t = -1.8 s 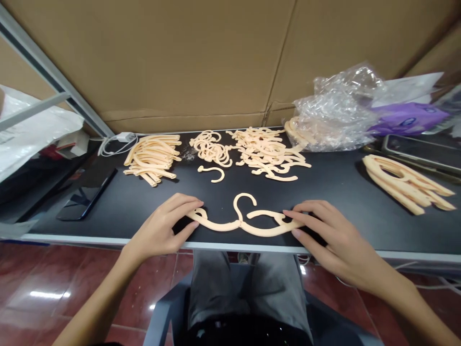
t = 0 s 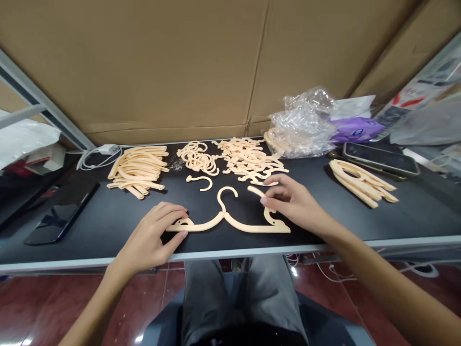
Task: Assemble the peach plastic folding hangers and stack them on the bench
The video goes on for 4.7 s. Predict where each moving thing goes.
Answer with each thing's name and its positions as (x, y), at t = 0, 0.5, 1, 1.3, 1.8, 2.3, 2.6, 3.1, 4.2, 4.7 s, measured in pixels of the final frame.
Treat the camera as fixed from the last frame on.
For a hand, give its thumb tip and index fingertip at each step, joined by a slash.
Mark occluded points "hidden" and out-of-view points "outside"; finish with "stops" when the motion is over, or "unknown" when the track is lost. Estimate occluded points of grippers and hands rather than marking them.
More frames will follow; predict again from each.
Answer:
peach folding hanger: (224, 215) (226, 215) (227, 211) (213, 208) (200, 205) (202, 197) (203, 197) (204, 200) stops
peach hanger end extension: (264, 200) (307, 217) (293, 218) (283, 206) (257, 206) hidden hidden hidden (275, 203) (261, 199)
left hand: (183, 231)/(189, 219) (183, 227)/(189, 213) (283, 231)/(277, 228) (263, 216)/(259, 220) (247, 208)/(245, 215) (248, 209)/(248, 211) (250, 210)/(249, 211) (250, 207)/(250, 214) (251, 206)/(252, 210) (251, 205)/(251, 210)
right hand: (261, 199)/(265, 188) (312, 211)/(320, 202) (292, 222)/(283, 217) (279, 208)/(278, 212) (258, 203)/(266, 214) (262, 205)/(266, 215) (262, 204)/(267, 214) (261, 204)/(267, 214) (262, 195)/(274, 206) (263, 199)/(268, 209)

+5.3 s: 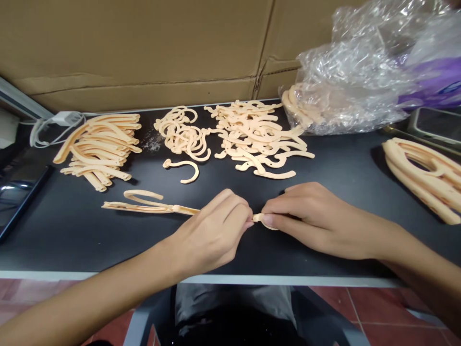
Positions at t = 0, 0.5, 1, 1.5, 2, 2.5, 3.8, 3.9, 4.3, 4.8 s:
peach folding hanger: (176, 209) (178, 207) (182, 203) (187, 199) (188, 199) (181, 211) (182, 269) (188, 252) (191, 254) (196, 265)
peach hanger end extension: (267, 222) (260, 219) (258, 222) (259, 221) (261, 220) (262, 219) (249, 235) (236, 237) (243, 227) (250, 227)
left hand: (249, 220)/(249, 229) (249, 223)/(248, 231) (250, 226)/(251, 231) (246, 223)/(250, 235) (248, 226)/(252, 229) (254, 227)/(259, 224) (169, 259)/(156, 243) (171, 259)/(158, 241) (168, 250)/(160, 237) (176, 257)/(176, 235)
right hand: (263, 217)/(274, 231) (262, 219)/(274, 231) (269, 220)/(286, 234) (271, 232)/(272, 237) (273, 231)/(270, 236) (263, 221)/(276, 227) (253, 265)/(252, 250) (258, 256)/(243, 239) (253, 237)/(234, 242) (254, 243)/(240, 248)

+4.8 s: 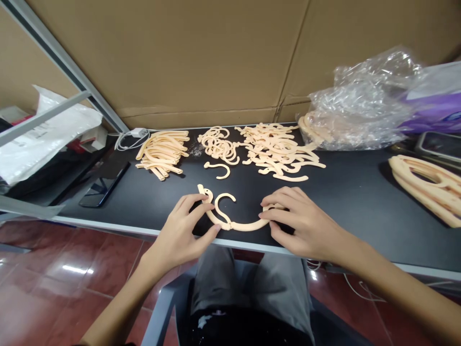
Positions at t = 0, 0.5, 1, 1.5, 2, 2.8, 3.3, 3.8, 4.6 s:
peach folding hanger: (230, 226) (238, 230) (253, 210) (253, 211) (300, 211) (427, 177) (371, 174) (380, 174) (380, 174)
peach hanger end extension: (292, 178) (292, 178) (292, 178) (292, 178) (292, 178) (292, 178) (292, 178) (292, 178) (274, 172)
left hand: (215, 223)/(216, 208) (235, 235)/(229, 208) (242, 235)/(256, 198) (235, 216)/(249, 206) (241, 205)/(248, 191) (242, 204)/(250, 191) (239, 192)/(243, 185) (218, 160)/(218, 164) (222, 170)/(222, 170)
right hand: (273, 220)/(262, 222) (274, 216)/(262, 217) (279, 214)/(260, 200) (261, 221)/(250, 202) (309, 230)/(310, 216) (416, 193)/(429, 183) (367, 191)/(373, 180) (326, 170)/(338, 152) (271, 170)/(269, 175)

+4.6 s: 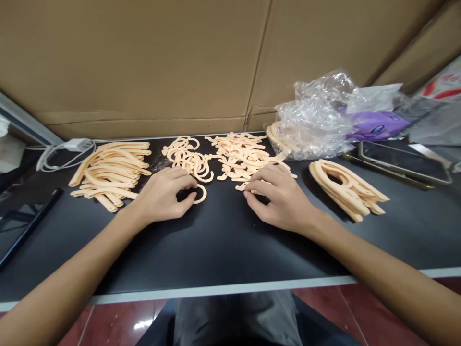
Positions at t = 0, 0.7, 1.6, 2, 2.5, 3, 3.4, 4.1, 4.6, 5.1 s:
peach plastic hanger hook: (200, 190) (212, 199) (203, 193) (203, 201) (203, 201) (203, 201) (203, 201) (203, 201) (203, 201) (213, 198)
peach hanger end extension: (252, 188) (266, 193) (241, 198) (237, 198) (240, 203) (248, 205) stops
peach grooved hanger arm: hidden hidden hidden hidden (126, 196) (236, 198) (238, 180) (239, 196) (244, 197) (243, 199)
left hand: (195, 192)/(196, 191) (214, 208)/(223, 208) (202, 195)/(208, 191) (175, 179)/(183, 175) (135, 205)/(145, 203) (228, 199)/(235, 187) (225, 184)/(225, 173) (236, 200)/(237, 201) (213, 183)/(205, 193) (208, 215)/(197, 218)
right hand: (250, 190)/(249, 195) (256, 188)/(258, 196) (246, 196)/(242, 197) (241, 200)/(240, 203) (240, 200)/(240, 206) (242, 202)/(239, 185) (253, 180)/(246, 179) (245, 195)/(240, 193) (247, 197)/(248, 205) (245, 199)/(240, 205)

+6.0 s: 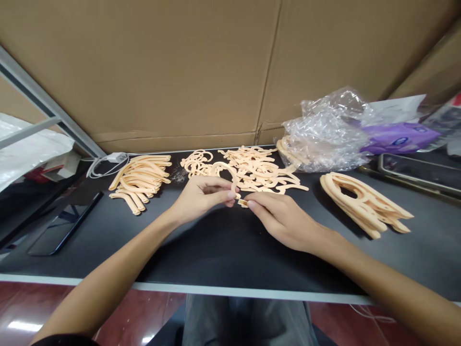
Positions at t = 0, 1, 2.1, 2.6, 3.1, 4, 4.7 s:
peach plastic hanger hook: (227, 173) (230, 196) (230, 193) stops
peach grooved hanger arm: (246, 202) (250, 200) (247, 202) (248, 203) (247, 203) (249, 202) (284, 227)
right hand: (251, 203)/(247, 211) (256, 200)/(254, 208) (255, 202)/(253, 207) (256, 203)/(252, 208) (255, 203)/(251, 208) (255, 202)/(250, 212) (254, 210)/(260, 224)

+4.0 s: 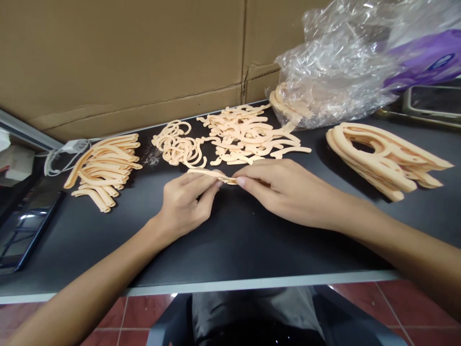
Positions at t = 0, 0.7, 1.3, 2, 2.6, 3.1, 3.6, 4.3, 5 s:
peach plastic hanger hook: (209, 173) (209, 172) (211, 170) (226, 179) (233, 184) (236, 181) (229, 177) (214, 167) (210, 183)
peach grooved hanger arm: (234, 181) (279, 210) (285, 216) (293, 222) (299, 225) (296, 226) (295, 219) (255, 209) (248, 220)
left hand: (219, 182)/(225, 184) (221, 183)/(227, 185) (223, 185)/(227, 191) (226, 199)/(235, 200) (224, 207)/(242, 209) (228, 202)/(238, 205) (231, 201)/(241, 202) (225, 197)/(219, 205) (210, 176)/(210, 182)
right hand: (241, 180)/(237, 192) (239, 193)/(248, 209) (242, 195)/(260, 214) (246, 201)/(268, 213) (252, 205)/(273, 216) (251, 204)/(274, 215) (249, 199)/(273, 211) (250, 219)/(243, 211) (248, 228)/(247, 227)

